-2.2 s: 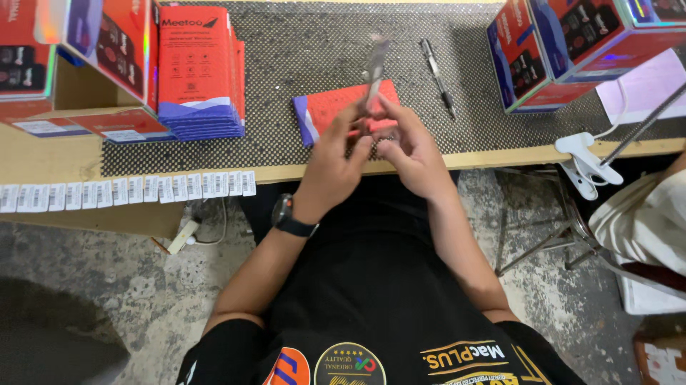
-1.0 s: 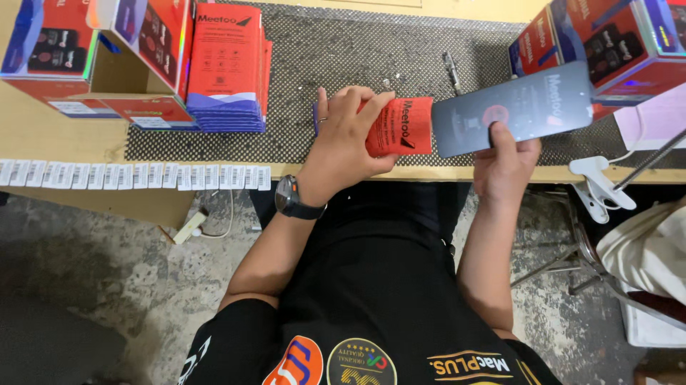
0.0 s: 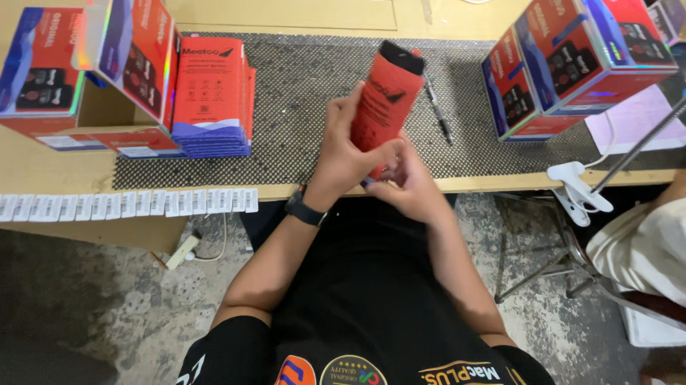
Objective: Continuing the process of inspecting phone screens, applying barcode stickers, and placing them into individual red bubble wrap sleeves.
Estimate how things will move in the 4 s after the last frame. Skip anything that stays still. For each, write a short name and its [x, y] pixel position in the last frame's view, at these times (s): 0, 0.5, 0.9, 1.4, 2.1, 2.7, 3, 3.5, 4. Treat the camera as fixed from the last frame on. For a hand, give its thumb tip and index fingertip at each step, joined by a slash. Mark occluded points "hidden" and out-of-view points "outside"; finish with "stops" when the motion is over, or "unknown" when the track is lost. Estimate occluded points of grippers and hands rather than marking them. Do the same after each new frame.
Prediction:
red bubble wrap sleeve: [383, 115] [400, 105] [405, 105] [418, 114] [435, 112] stops
red bubble wrap sleeve: [208, 88] [208, 88] [208, 88] [208, 88] [208, 88] [227, 103] [264, 122] [371, 136] [373, 141]
black pen: [438, 110] [438, 110] [450, 86] [465, 87] [467, 99] stops
left hand: [400, 155]/[363, 88] [402, 159]/[391, 111] [404, 154]/[409, 146] [409, 158]/[420, 155] [385, 181]/[392, 152] [252, 154]/[236, 131] [249, 157]/[251, 148] [346, 166]/[345, 130] [349, 174]/[345, 118]
right hand: [366, 195]/[394, 125] [418, 133]/[423, 104] [451, 136]/[460, 113] [470, 126]/[485, 106] [468, 135]/[481, 139] [411, 154]/[424, 132] [424, 150]/[439, 132] [414, 142]/[426, 127] [428, 142]/[428, 138]

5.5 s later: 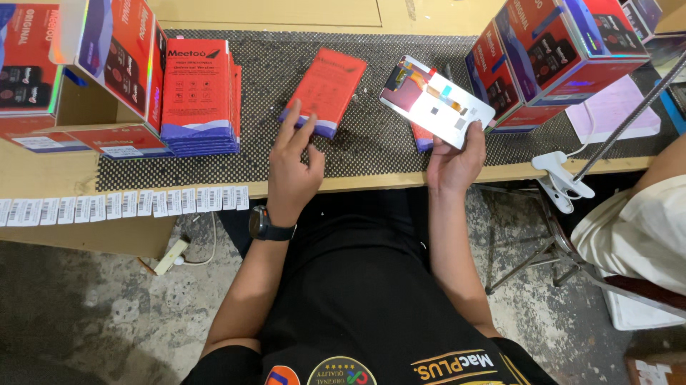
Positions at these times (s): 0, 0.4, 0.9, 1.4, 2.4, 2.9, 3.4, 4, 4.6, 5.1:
red bubble wrap sleeve: [325, 92] [350, 115] [332, 119] [313, 109] stops
phone screen with silver back and flex cable: [437, 102] [424, 115] [422, 132] [371, 111] [351, 111] [350, 112] [351, 115] [343, 112] [347, 112] [336, 115]
left hand: [312, 154]/[318, 123] [351, 173]/[359, 151] [351, 167]/[345, 152] [358, 159]/[357, 125] [343, 160]/[340, 129] [344, 160]/[338, 125] [346, 163]/[338, 132] stops
right hand: [481, 129]/[469, 124] [471, 132]/[461, 124] [469, 130]/[460, 122] [426, 97]/[424, 97] [360, 124]/[361, 107] [335, 137]/[338, 129] [342, 131]/[343, 114] [363, 128]/[357, 121] [352, 126]/[357, 124] [335, 132]/[342, 139]

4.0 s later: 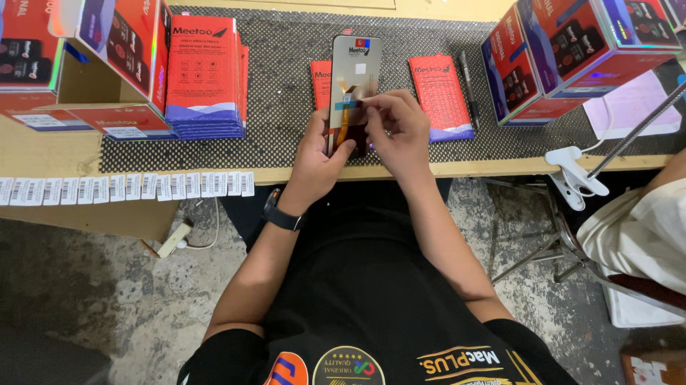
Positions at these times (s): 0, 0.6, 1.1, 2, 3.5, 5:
phone screen with silver back and flex cable: [354, 95] [357, 95] [346, 99] [341, 95] [334, 94] [354, 89]
left hand: [355, 145]/[345, 115] [356, 146]/[348, 113] [352, 148]/[348, 116] [352, 144]/[341, 108] [333, 145]/[335, 100] [345, 130]/[345, 97]
right hand: [374, 114]/[368, 106] [363, 110]/[368, 108] [345, 117]/[352, 124] [338, 121]/[346, 126] [344, 145]/[370, 140] [351, 157]/[359, 167]

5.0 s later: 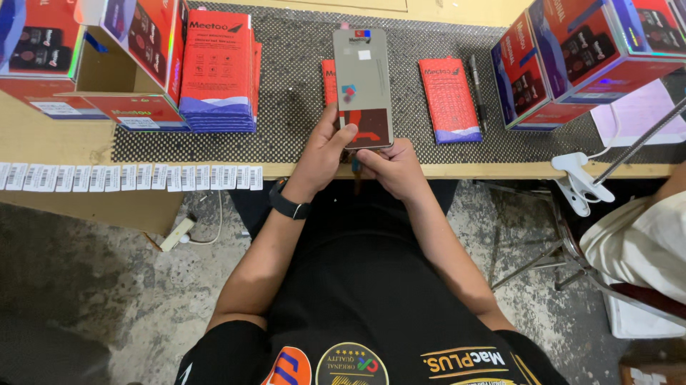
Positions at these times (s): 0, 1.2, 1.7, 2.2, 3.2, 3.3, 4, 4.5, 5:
phone screen with silver back and flex cable: [363, 89] [346, 77] [353, 81] [352, 83] [352, 82] [352, 82] [321, 71] [324, 70] [341, 76]
left hand: [353, 129]/[354, 96] [337, 123]/[344, 98] [341, 125]/[349, 100] [341, 124]/[349, 100] [339, 124]/[347, 99] [338, 124]/[345, 99] [324, 115]/[324, 93] [326, 114]/[326, 94] [336, 120]/[343, 101]
right hand: [358, 156]/[366, 167] [369, 148]/[376, 165] [372, 153]/[381, 170] [373, 156]/[378, 171] [364, 157]/[365, 169] [364, 157]/[366, 168] [357, 175]/[353, 163] [379, 209]/[376, 201] [380, 192]/[369, 179]

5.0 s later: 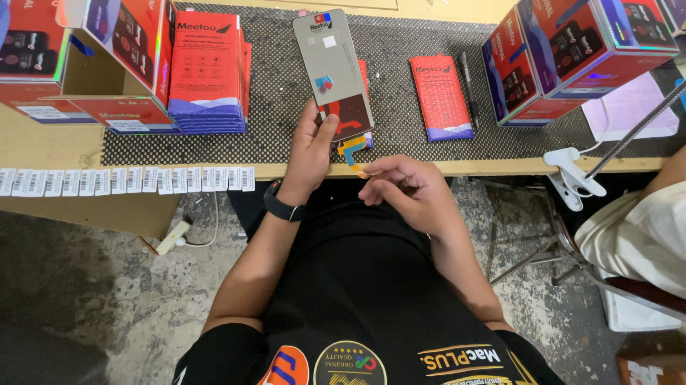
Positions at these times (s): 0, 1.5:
right hand: [374, 191]/[363, 178] [371, 165]/[366, 148]

